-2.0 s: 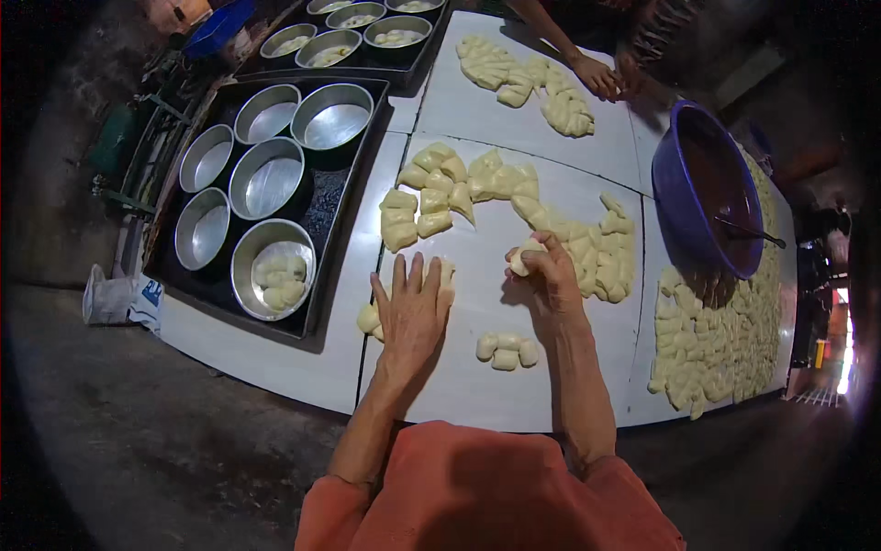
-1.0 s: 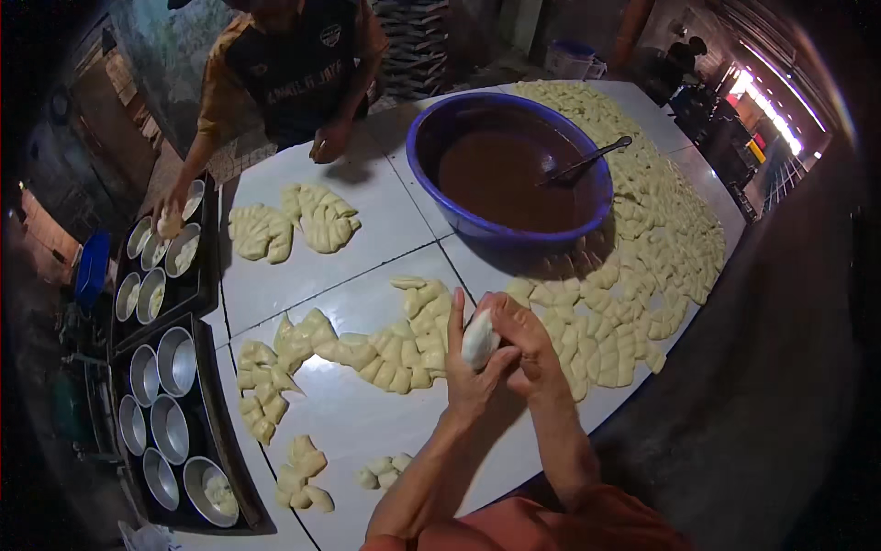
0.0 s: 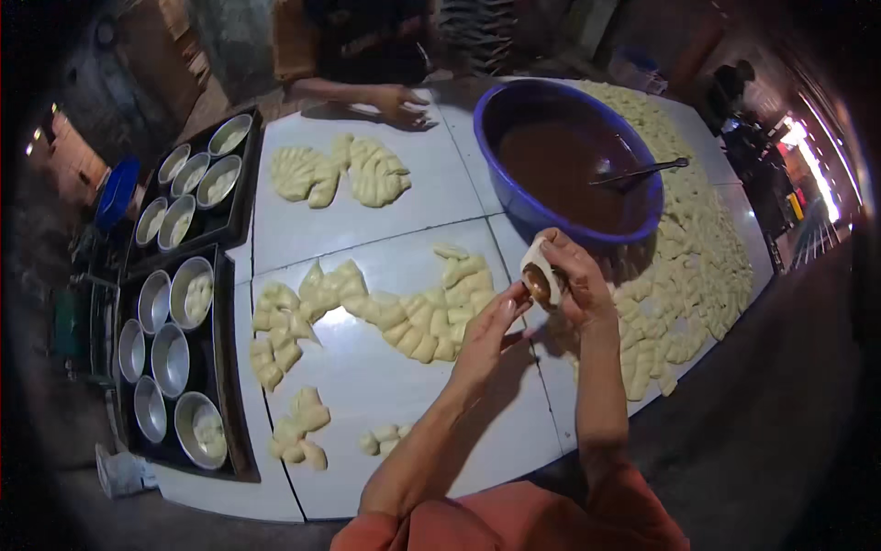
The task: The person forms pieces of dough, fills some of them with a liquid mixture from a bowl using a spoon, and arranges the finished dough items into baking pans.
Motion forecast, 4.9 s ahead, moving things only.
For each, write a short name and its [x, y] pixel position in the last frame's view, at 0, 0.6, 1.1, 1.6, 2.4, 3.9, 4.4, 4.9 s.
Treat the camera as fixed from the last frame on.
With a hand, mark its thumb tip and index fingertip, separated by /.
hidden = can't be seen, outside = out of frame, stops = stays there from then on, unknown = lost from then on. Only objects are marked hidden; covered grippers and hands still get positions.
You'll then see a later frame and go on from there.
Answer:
small dough piece: [541, 275] [419, 357] [399, 377] [401, 429] [408, 429] hidden hidden hidden
small dough piece: hidden hidden hidden hidden hidden [345, 378] [374, 372] [492, 357]
left hand: [510, 304]/[523, 294] [417, 362]/[412, 347] [393, 384]/[395, 367] [390, 427]/[398, 422] [383, 453]/[365, 430] [329, 410]/[328, 396] [375, 386]/[367, 368] [519, 370]/[487, 306]
right hand: [545, 242]/[540, 242] [430, 365]/[426, 350] [402, 400]/[397, 377] [390, 421]/[403, 410] [417, 433]/[417, 420] [341, 388]/[341, 379] [378, 370]/[370, 356] [505, 343]/[492, 329]

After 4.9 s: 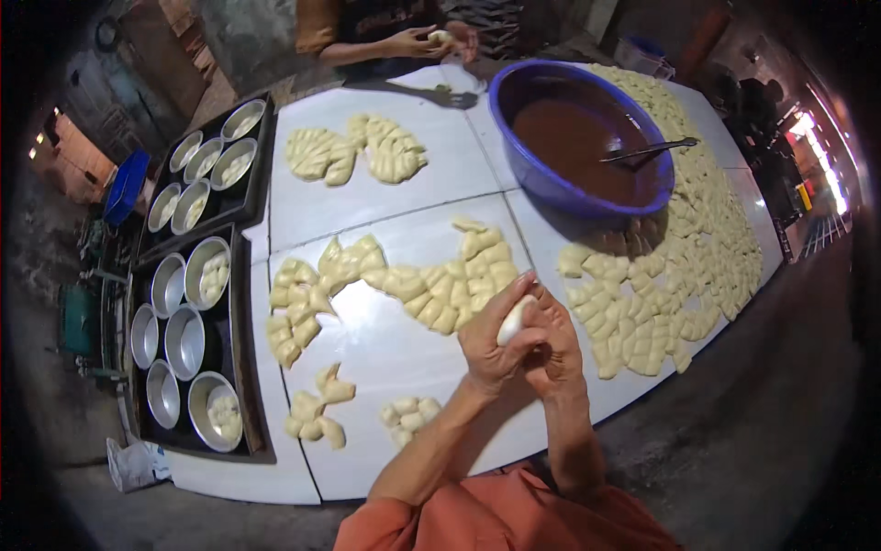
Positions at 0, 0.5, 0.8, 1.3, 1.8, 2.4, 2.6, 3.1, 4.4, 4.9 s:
cluster of filled dough balls: [409, 417] [409, 417] [409, 417] [409, 417] [409, 417] [409, 417] [409, 417] [409, 417] [406, 422] [185, 364]
small dough piece: [516, 320] [597, 179] [576, 188] [521, 277] [439, 319] [418, 354] [416, 342] [430, 382] hidden hidden
left hand: [544, 332]/[510, 270] [536, 299]/[526, 271] [511, 309]/[505, 292] [498, 279]/[517, 277] [439, 324]/[435, 310] [405, 334]/[412, 327] [407, 345]/[415, 334] [427, 379]/[433, 373] [417, 442]/[388, 400] [204, 391]/[168, 352]
right hand: [528, 306]/[515, 293] [593, 171]/[591, 173] [569, 190]/[571, 192] [532, 247]/[525, 245] [449, 326]/[447, 314] [426, 367]/[418, 345] [423, 360]/[420, 339] [429, 369]/[435, 365] [423, 420]/[411, 397] [191, 360]/[187, 336]

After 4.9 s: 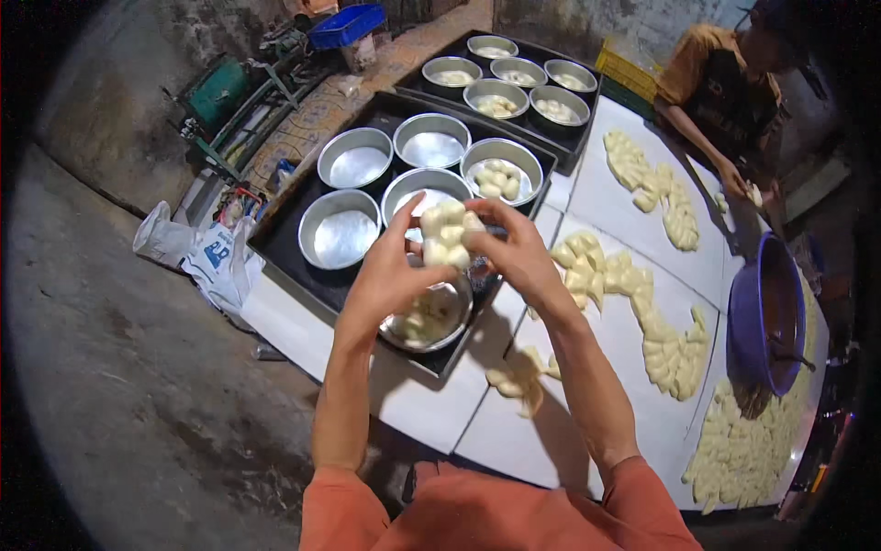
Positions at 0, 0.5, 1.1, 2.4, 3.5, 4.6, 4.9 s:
cluster of filled dough balls: [449, 234] [429, 216] stops
small dough piece: hidden hidden [559, 360] [648, 408] [749, 343] [680, 385] [656, 373]
left hand: [452, 278]/[419, 201] [418, 240]/[406, 207] [559, 378]/[559, 325] [636, 408]/[636, 403] [669, 393]/[665, 382] [666, 376]/[666, 373] [648, 372]/[644, 364]
right hand: [471, 240]/[467, 210] [495, 205]/[495, 194] [561, 361]/[566, 344] [647, 409]/[651, 400] [745, 340]/[742, 338] [685, 389]/[688, 369] [640, 388]/[654, 371]

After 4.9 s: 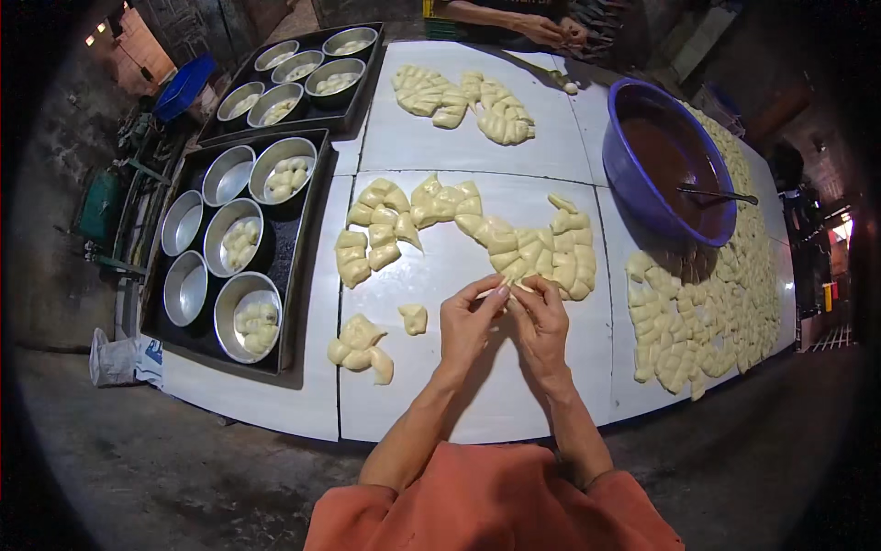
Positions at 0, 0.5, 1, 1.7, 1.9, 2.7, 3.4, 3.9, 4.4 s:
small dough piece: [508, 287] [490, 309] [483, 325] [484, 359] stops
small dough piece: [413, 318] [413, 318] [413, 318] [435, 318] [468, 328] [655, 221] [665, 207] [546, 271] [515, 285]
left hand: [503, 289]/[502, 280] [489, 294]/[490, 287] [488, 324]/[496, 320] [436, 320]/[431, 307] [461, 328]/[461, 305] [595, 311]/[582, 263] [586, 282]/[584, 274] [534, 270]/[534, 265] [512, 257]/[512, 257]
right hand: [504, 309]/[514, 284] [488, 329]/[487, 299] [495, 313]/[501, 308] [475, 331]/[476, 317] [471, 328]/[465, 315] [672, 215]/[664, 208] [666, 186]/[662, 192] [544, 287]/[555, 256] [516, 297]/[515, 275]

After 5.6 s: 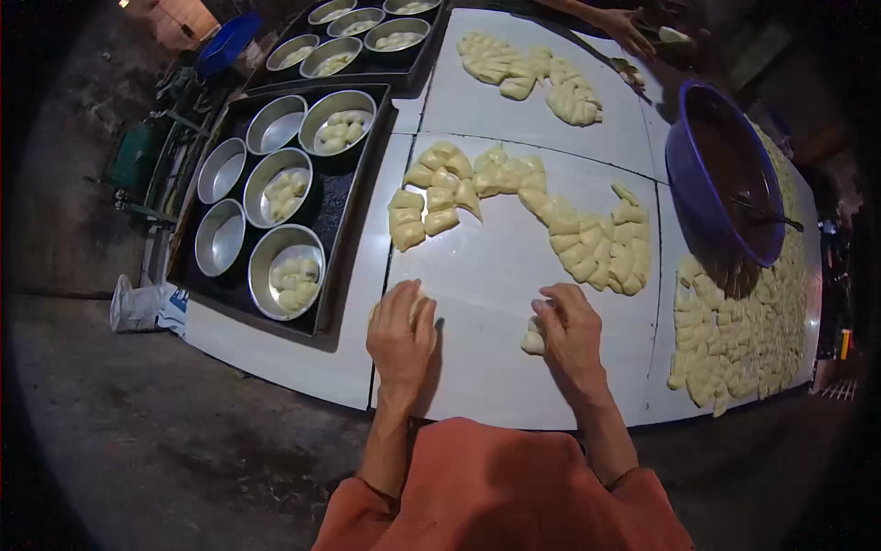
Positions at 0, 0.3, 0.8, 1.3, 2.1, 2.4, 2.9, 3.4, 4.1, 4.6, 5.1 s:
small dough piece: hidden [417, 298] [442, 298] [480, 273] [648, 262] [733, 208] [738, 217] [609, 264] [570, 262] [571, 293] [556, 340]
left hand: [436, 305]/[419, 284] [403, 323]/[382, 292] [407, 300]/[409, 289] [472, 292]/[464, 274] [659, 288]/[640, 236] [622, 274]/[618, 255] [639, 275]/[635, 265] [588, 255]/[590, 256] [570, 264]/[566, 253] [566, 284]/[565, 284] [413, 313]/[414, 301]
right hand: [534, 309]/[537, 300] [410, 316]/[432, 292] [468, 285]/[472, 284] [484, 276]/[493, 250] [678, 249]/[671, 238] [736, 201]/[733, 198] [736, 203]/[731, 209] [609, 278]/[623, 247] [568, 286]/[569, 266] [577, 285]/[580, 274] [564, 334]/[572, 315]

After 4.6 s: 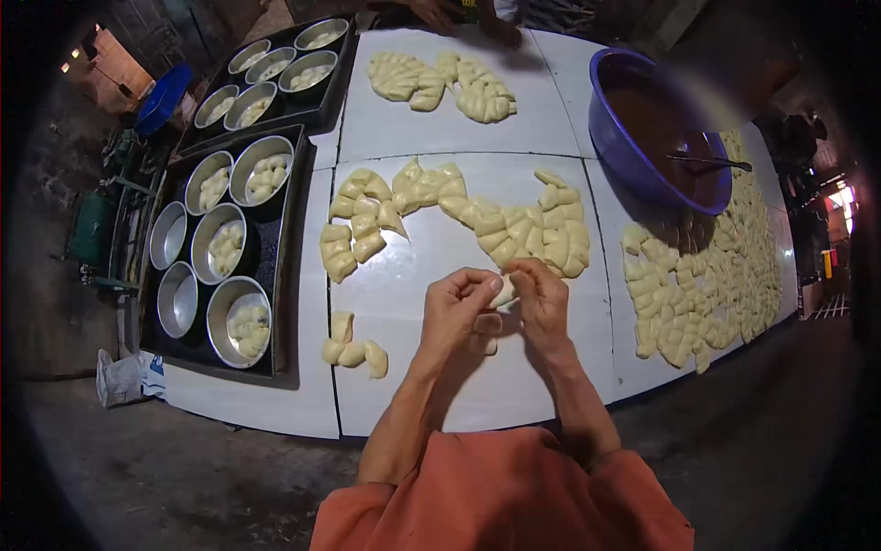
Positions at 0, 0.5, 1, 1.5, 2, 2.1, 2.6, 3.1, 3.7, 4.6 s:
small dough piece: [502, 291] [503, 338] stops
small dough piece: [376, 358] [376, 358] [377, 354] [442, 346] [478, 312] [486, 301] [638, 196] [651, 168] [594, 244] [509, 274]
left hand: [495, 283]/[497, 282] [357, 341]/[356, 329] [351, 360]/[347, 348] [401, 352]/[385, 337] [456, 317]/[454, 297] [478, 309]/[463, 267] [589, 271]/[566, 227] [564, 272]/[558, 261] [573, 240]/[585, 249] [508, 252]/[507, 249]
right hand: [506, 281]/[508, 269] [509, 330]/[515, 310] [388, 361]/[383, 344] [444, 346]/[438, 326] [475, 323]/[484, 305] [484, 313]/[494, 291] [651, 187]/[646, 181] [645, 171]/[644, 172] [609, 212]/[602, 211] [522, 281]/[513, 260]

